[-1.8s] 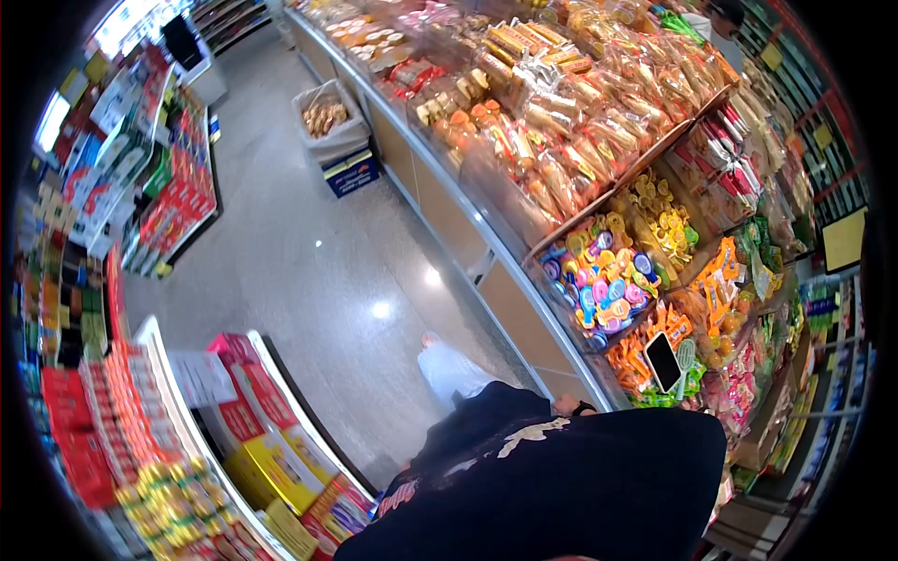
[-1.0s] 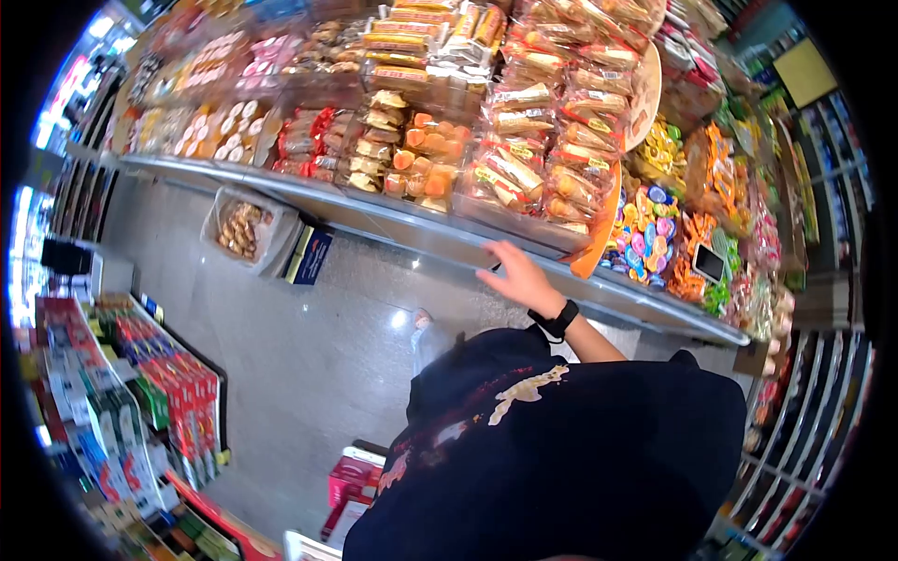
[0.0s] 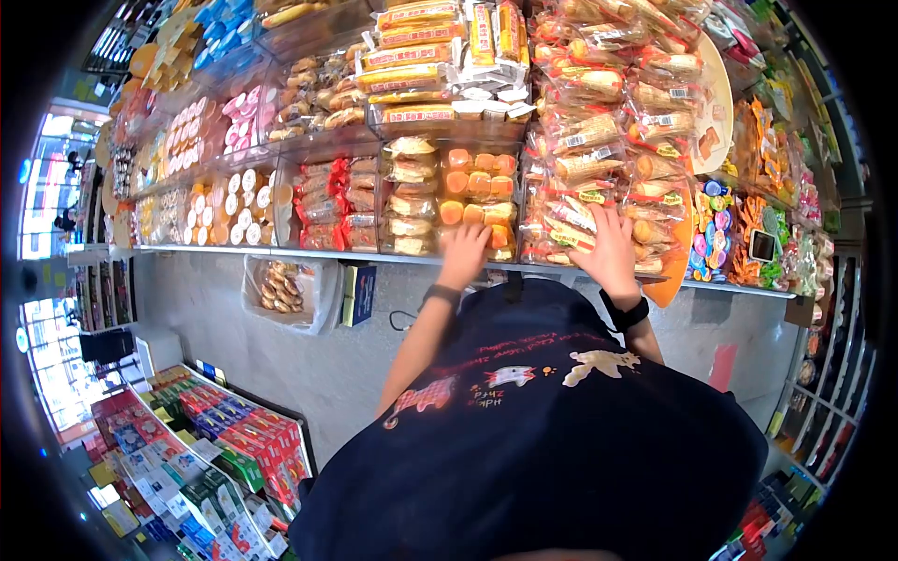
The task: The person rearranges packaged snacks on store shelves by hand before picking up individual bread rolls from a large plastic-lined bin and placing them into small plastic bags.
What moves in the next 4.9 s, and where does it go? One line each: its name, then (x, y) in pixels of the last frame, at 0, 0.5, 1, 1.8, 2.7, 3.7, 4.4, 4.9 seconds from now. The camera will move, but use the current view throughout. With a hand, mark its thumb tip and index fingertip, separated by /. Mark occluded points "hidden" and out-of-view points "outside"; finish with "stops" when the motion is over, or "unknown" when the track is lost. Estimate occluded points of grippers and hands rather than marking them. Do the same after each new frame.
bunch of wrapped cone pastries: (571, 229) (569, 231) (509, 209) (469, 189) (484, 189) (466, 178) (472, 183) (472, 183)
left hand: (483, 248)/(483, 224) (487, 242)/(494, 223) (499, 246)/(498, 223) (488, 186)/(500, 187) (478, 185)/(474, 178) (504, 197)/(514, 163) (543, 206)/(542, 167) unknown
right hand: (574, 248)/(593, 203) (576, 247)/(593, 202) (522, 227)/(556, 165) (504, 181)/(536, 116) (565, 186)/(599, 160) (576, 228)/(580, 194) (613, 178)/(607, 133) (521, 300)/(513, 273)

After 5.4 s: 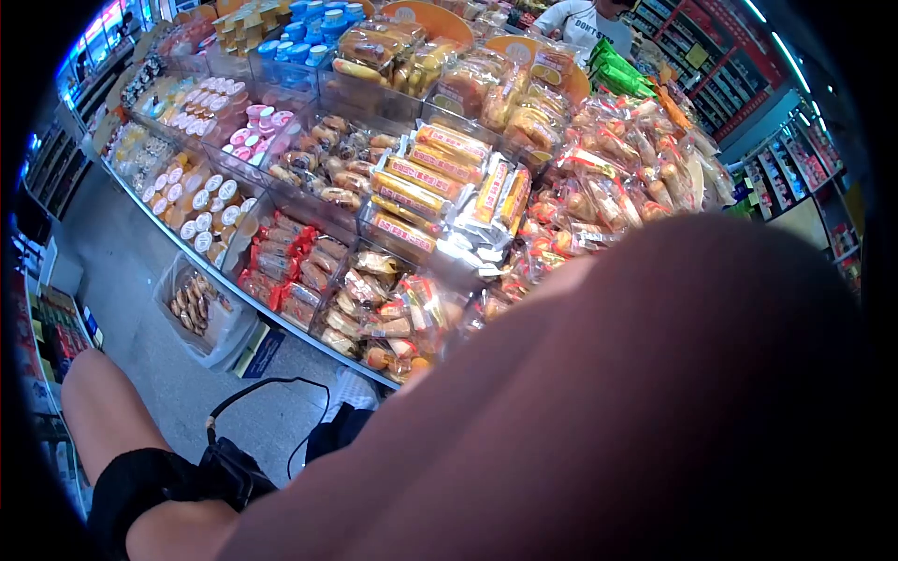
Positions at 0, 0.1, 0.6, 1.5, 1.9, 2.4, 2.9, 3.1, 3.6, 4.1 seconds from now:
left hand: (669, 512)/(717, 341) (664, 504)/(705, 325) (143, 482)/(116, 256) unknown
right hand: (403, 437)/(394, 403) (398, 440)/(389, 410) (382, 441)/(377, 419) (292, 480)/(284, 460) (211, 468)/(194, 444) unknown

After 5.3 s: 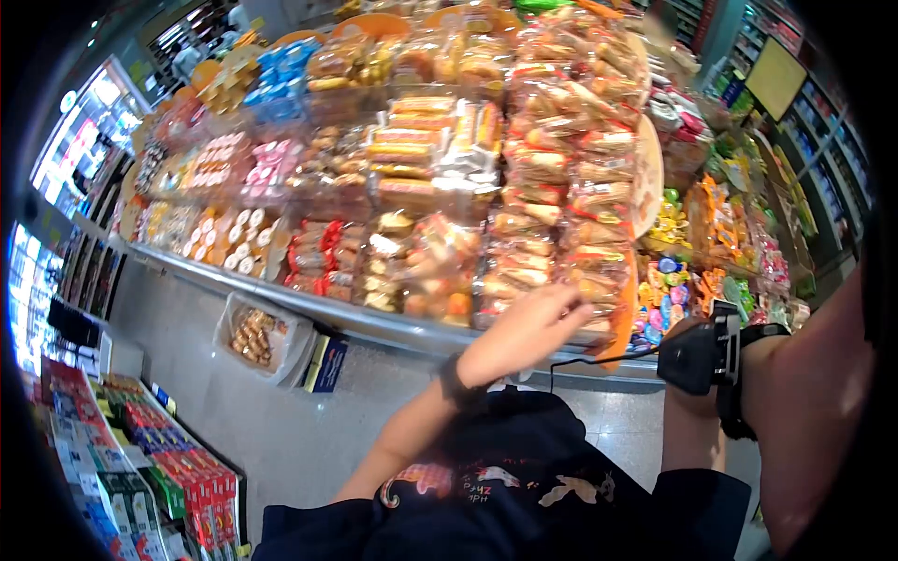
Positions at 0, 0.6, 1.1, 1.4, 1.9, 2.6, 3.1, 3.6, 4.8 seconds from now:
left hand: (591, 311)/(578, 307) (602, 287)/(622, 223) (604, 266)/(615, 226) (510, 224)/(506, 203) (513, 227)/(507, 201) (465, 251)/(466, 221) (445, 248)/(446, 231) (538, 250)/(546, 222) (541, 267)/(550, 247)

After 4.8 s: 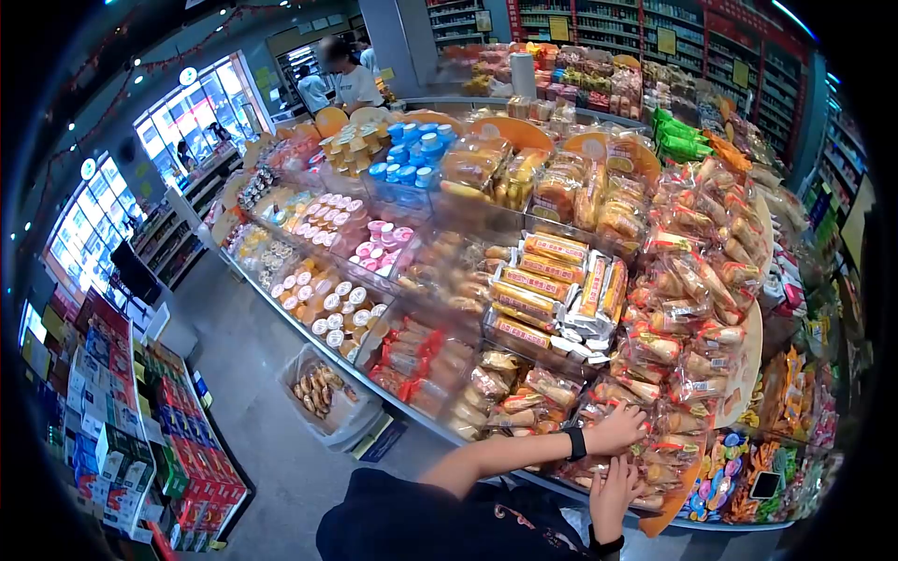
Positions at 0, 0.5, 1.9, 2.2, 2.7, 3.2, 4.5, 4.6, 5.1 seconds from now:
wrapped cone pastry: (551, 388) (551, 388) (552, 394) (621, 402) (614, 465) (599, 475) (590, 481) stops
left hand: (625, 444)/(639, 428) (625, 456)/(640, 424) (555, 389)/(565, 379) (612, 398)/(631, 382) (620, 472)/(639, 441) (614, 483)/(641, 440) (548, 409)/(556, 401) (551, 401)/(560, 393) (556, 411)/(573, 393)
right hand: (596, 476)/(616, 459) (603, 473)/(612, 465) (599, 474)/(606, 459) (624, 482)/(632, 470) (661, 490)/(666, 481) (619, 482)/(626, 471) (619, 483)/(626, 472) (621, 484)/(628, 472) (634, 491)/(642, 481)

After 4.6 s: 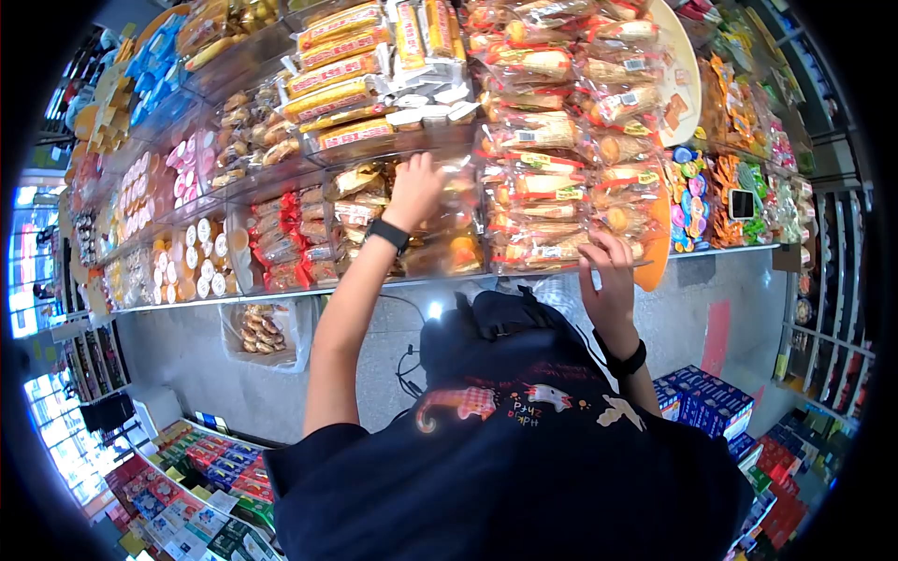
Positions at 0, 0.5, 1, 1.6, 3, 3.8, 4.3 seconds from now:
wrapped cone pastry: (441, 175) (462, 178) (574, 183) hidden hidden hidden hidden
wrapped cone pastry with yellow label: hidden hidden hidden hidden (564, 213) (613, 203) (643, 198)
left hand: (439, 189)/(442, 174) (448, 199)/(456, 168) (575, 207)/(586, 184) (572, 234)/(598, 191) (557, 156)/(534, 123) (550, 159)/(532, 121) (636, 210)/(633, 163)
right hand: (585, 258)/(586, 241) (608, 262)/(611, 246) (636, 266)/(644, 253) (614, 269)/(620, 257) (573, 220)/(589, 177) (597, 218)/(607, 178) (666, 216)/(679, 171)

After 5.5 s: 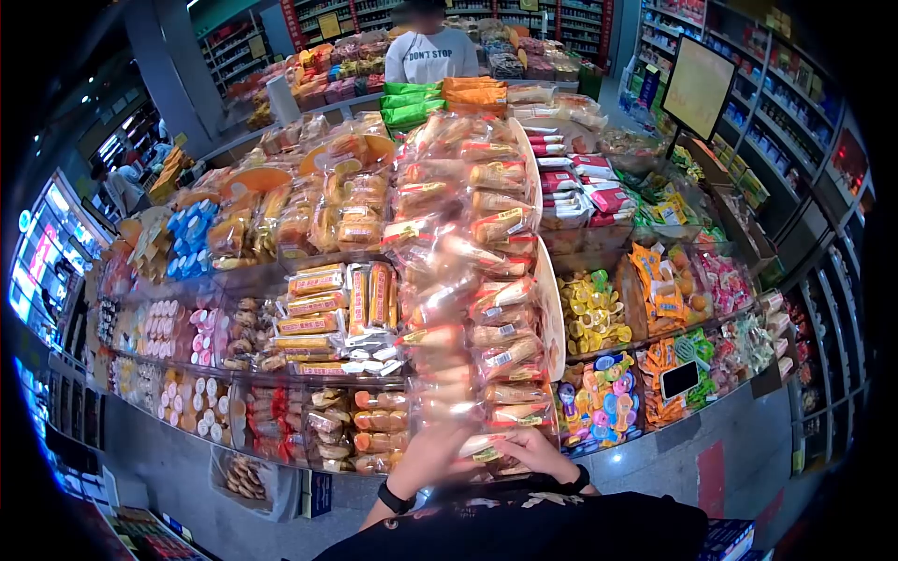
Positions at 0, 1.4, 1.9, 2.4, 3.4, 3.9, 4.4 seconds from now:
wrapped cone pastry with yellow label: (485, 447) (502, 498) (500, 492) (498, 485) (488, 472) (493, 476) (488, 485)
left hand: (478, 459)/(476, 426) (498, 514)/(495, 483) (500, 505)/(503, 478) (500, 501)/(502, 473) (479, 485)/(480, 456) (490, 491)/(488, 460) (498, 499)/(497, 469)
right hand: (494, 442)/(487, 445) (523, 477)/(512, 489) (534, 475)/(515, 477) (525, 464)/(505, 462) (498, 467)/(494, 465) (502, 466)/(488, 463) (511, 466)/(496, 465)

